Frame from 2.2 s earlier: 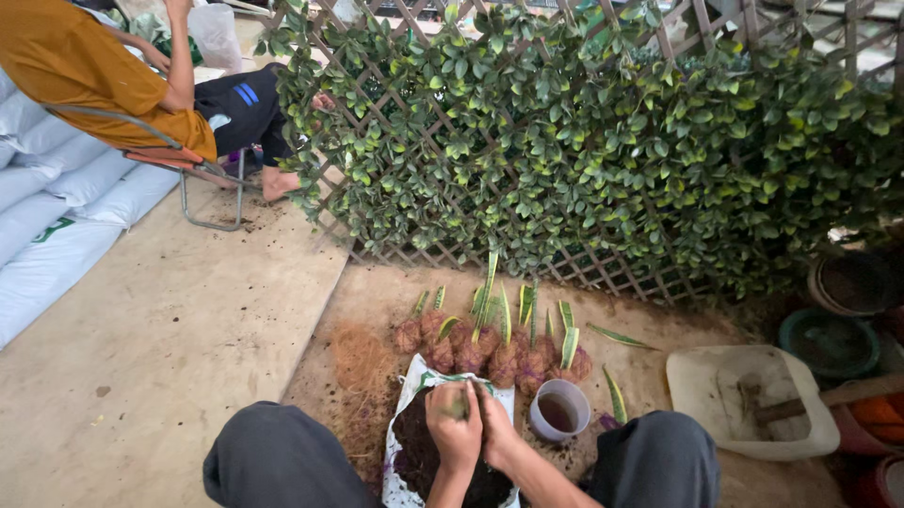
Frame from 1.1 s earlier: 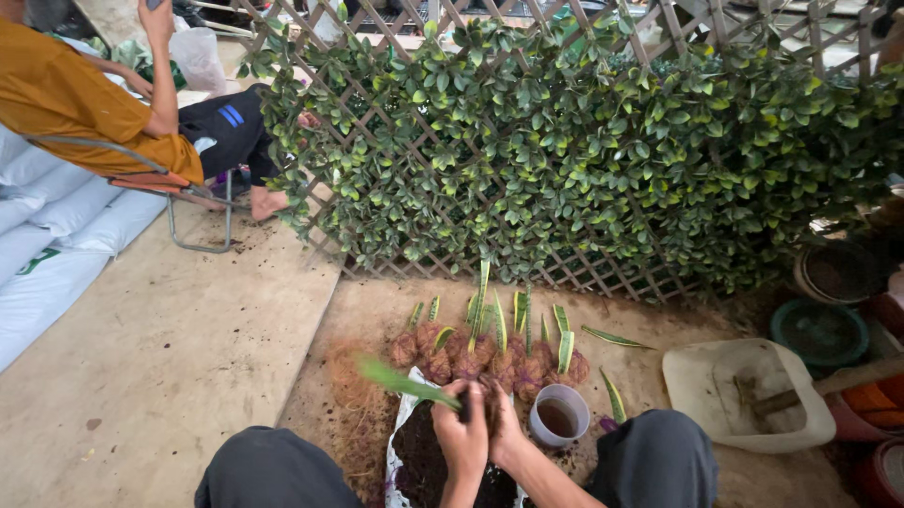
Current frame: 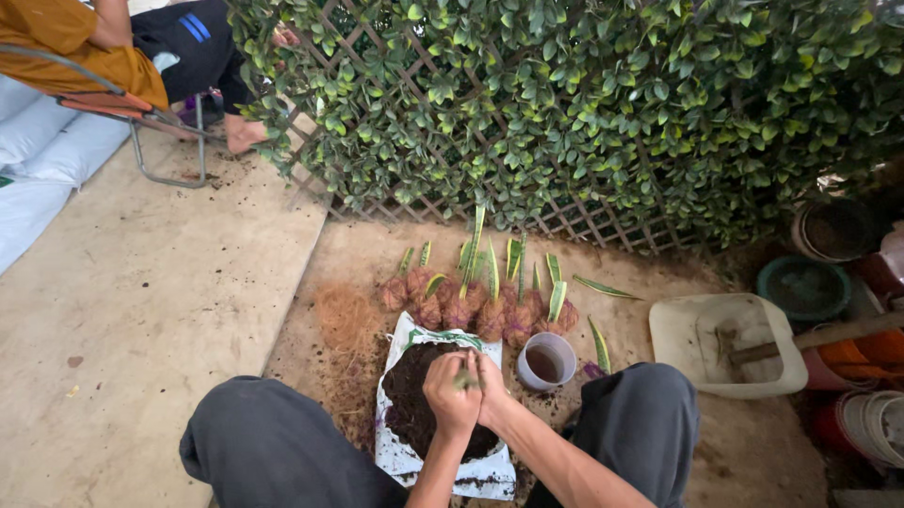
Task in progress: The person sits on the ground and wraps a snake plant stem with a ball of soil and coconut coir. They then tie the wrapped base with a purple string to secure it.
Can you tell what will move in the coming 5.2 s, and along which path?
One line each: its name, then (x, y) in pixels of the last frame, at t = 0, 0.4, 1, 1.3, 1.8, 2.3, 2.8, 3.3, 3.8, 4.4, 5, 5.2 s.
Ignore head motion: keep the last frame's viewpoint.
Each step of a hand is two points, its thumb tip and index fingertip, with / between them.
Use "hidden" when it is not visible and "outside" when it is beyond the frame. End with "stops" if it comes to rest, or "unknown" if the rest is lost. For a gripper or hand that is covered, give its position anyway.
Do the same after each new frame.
snake plant leaf with soil ball: (465, 378) (453, 359) (462, 366) (460, 367) (456, 369) (461, 378) (455, 362) (455, 372) (455, 376) (447, 363) (436, 354) (419, 352)
left hand: (472, 352)/(467, 357) (448, 337)/(449, 338) (464, 343)/(459, 355) (467, 345)/(458, 341) (454, 342)/(449, 361) (467, 351)/(465, 357) (461, 349)/(454, 339) (450, 348)/(453, 360) (457, 348)/(459, 354) (428, 337)/(439, 339) (427, 343)/(424, 330) (411, 341)/(410, 327)
right hand: (473, 345)/(464, 352) (476, 338)/(460, 336) (475, 349)/(457, 356) (478, 345)/(462, 351) (479, 353)/(458, 359) (473, 353)/(464, 356) (479, 344)/(464, 347) (467, 353)/(452, 357) (468, 346)/(454, 352) (471, 342)/(449, 343) (482, 321)/(455, 343) (485, 325)/(478, 341)

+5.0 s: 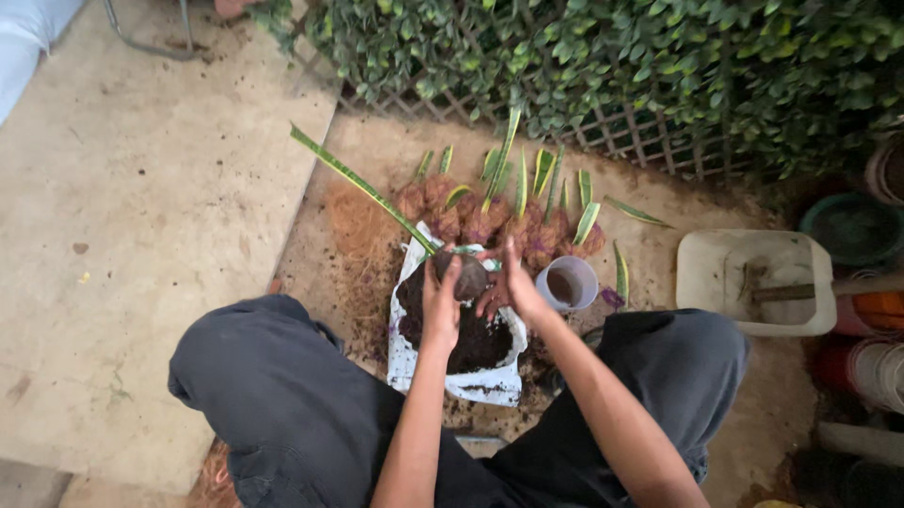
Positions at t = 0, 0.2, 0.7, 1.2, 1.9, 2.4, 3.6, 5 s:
snake plant leaf with soil ball: (460, 274) (442, 270) (412, 272) (415, 275) (412, 272) (422, 269) (490, 290) (488, 283)
left hand: (453, 263)/(448, 246) (435, 259)/(432, 242) (406, 261)/(403, 247) (412, 264)/(404, 253) (411, 261)/(402, 250) (409, 259)/(411, 245) (515, 277)/(507, 276) (486, 262)/(487, 265)
right hand: (513, 242)/(479, 261) (511, 243)/(499, 257) (472, 297)/(487, 296) (423, 302)/(449, 293) (440, 304)/(441, 311) (483, 279)/(466, 284) (500, 267)/(488, 269) (506, 256)/(487, 258)

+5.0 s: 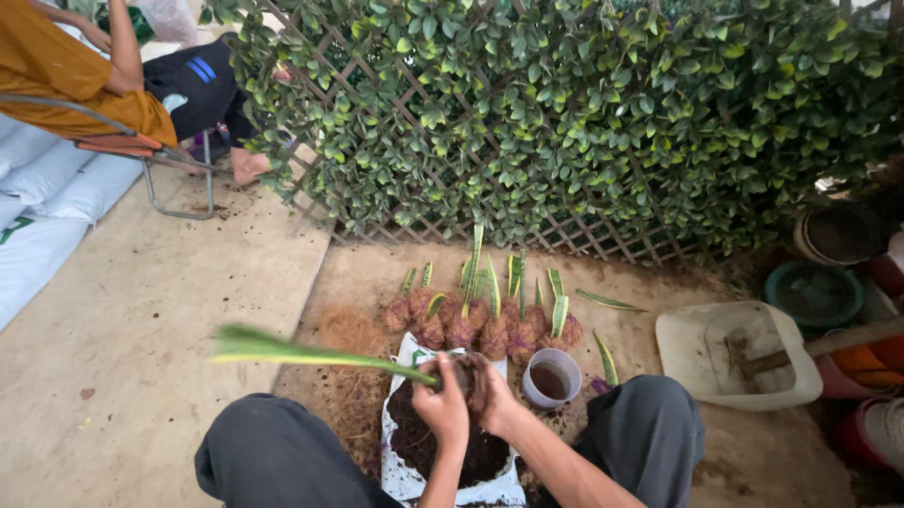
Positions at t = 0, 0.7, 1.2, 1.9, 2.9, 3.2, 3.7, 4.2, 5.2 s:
left hand: (443, 357)/(446, 361) (458, 360)/(458, 365) (450, 359)/(442, 355) (444, 355)/(439, 352) (471, 352)/(457, 348) (465, 353)/(461, 357) (468, 356)/(454, 350) (458, 356)/(454, 364) (466, 362)/(462, 373)

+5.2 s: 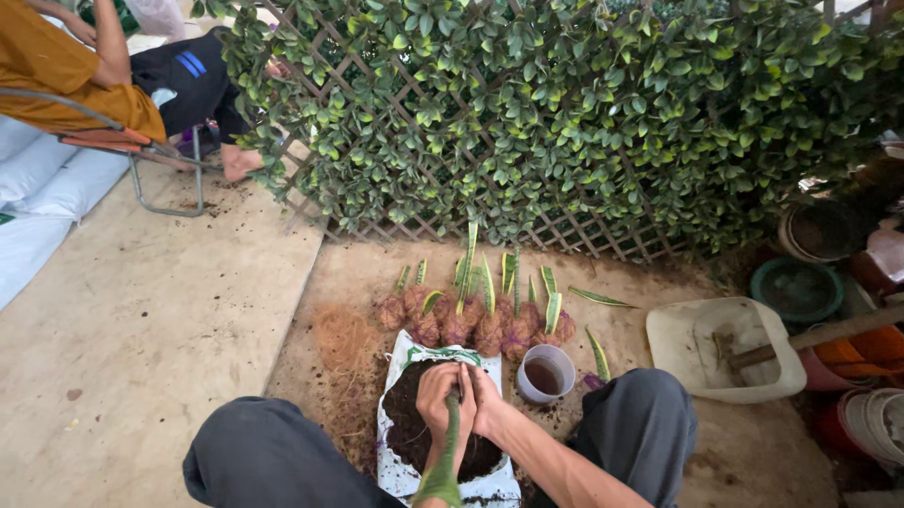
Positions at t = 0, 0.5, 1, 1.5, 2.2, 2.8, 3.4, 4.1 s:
snake plant leaf with soil ball: (456, 395) (450, 381) (446, 381) (449, 380) (452, 385) (452, 383) (441, 374) (442, 379)
left hand: (464, 366)/(460, 377) (450, 360)/(449, 358) (429, 356)/(444, 366) (451, 358)/(446, 362) (458, 362)/(453, 363) (461, 362)/(456, 361) (432, 355)/(428, 357) (432, 354)/(431, 359)
right hand: (463, 358)/(457, 366) (464, 355)/(443, 360) (467, 353)/(442, 364) (466, 350)/(443, 352) (468, 358)/(447, 364) (469, 354)/(451, 357) (463, 349)/(439, 350) (463, 355)/(437, 362)

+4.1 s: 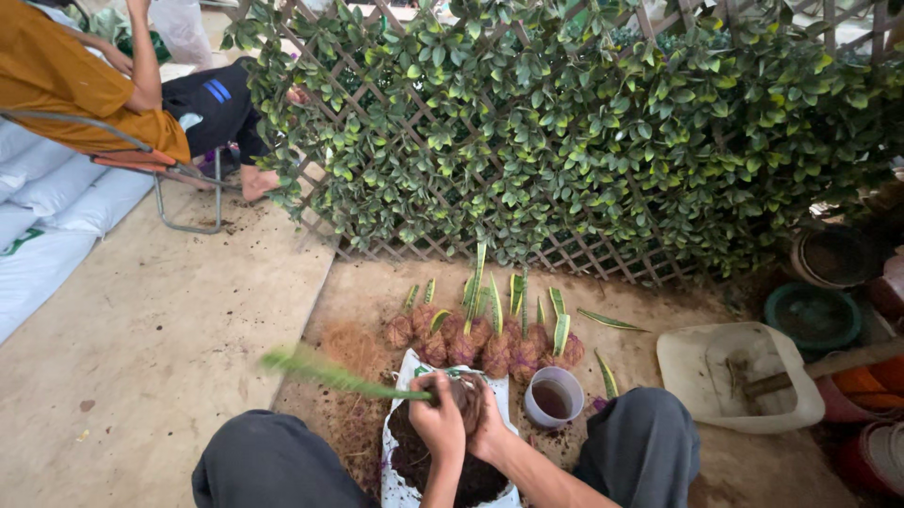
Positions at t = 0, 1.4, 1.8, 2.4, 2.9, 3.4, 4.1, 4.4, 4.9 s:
left hand: (441, 372)/(440, 377) (429, 370)/(440, 379) (474, 381)/(464, 379) (417, 369)/(437, 376) (458, 376)/(464, 385) (460, 375)/(451, 366) (422, 375)/(435, 376) (442, 389)/(441, 387) (475, 384)/(462, 378)

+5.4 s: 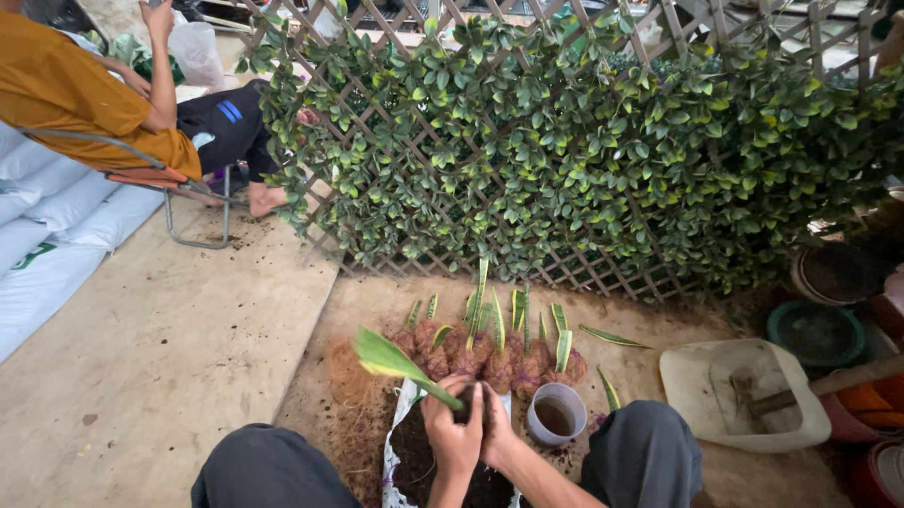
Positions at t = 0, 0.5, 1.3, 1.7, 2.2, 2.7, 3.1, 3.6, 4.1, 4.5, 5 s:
snake plant leaf with soil ball: (463, 408) (460, 416) (461, 418) (456, 411) (462, 419) (461, 421) (457, 418) (461, 416) (450, 426) (450, 424) (464, 409)
left hand: (476, 394)/(469, 391) (467, 391)/(465, 399) (460, 393)/(467, 402) (447, 386)/(449, 388) (470, 396)/(466, 399) (466, 394)/(477, 400) (459, 387)/(473, 395) (457, 390)/(465, 393) (416, 383)/(438, 405) (418, 382)/(445, 399) (435, 391)/(461, 373)
right hand: (483, 383)/(462, 386) (472, 388)/(456, 400) (472, 392)/(459, 398) (476, 391)/(453, 392) (473, 396)/(460, 406) (472, 397)/(460, 404) (470, 398)/(452, 408) (471, 393)/(454, 400) (459, 396)/(441, 405) (465, 392)/(446, 405) (482, 381)/(458, 388)

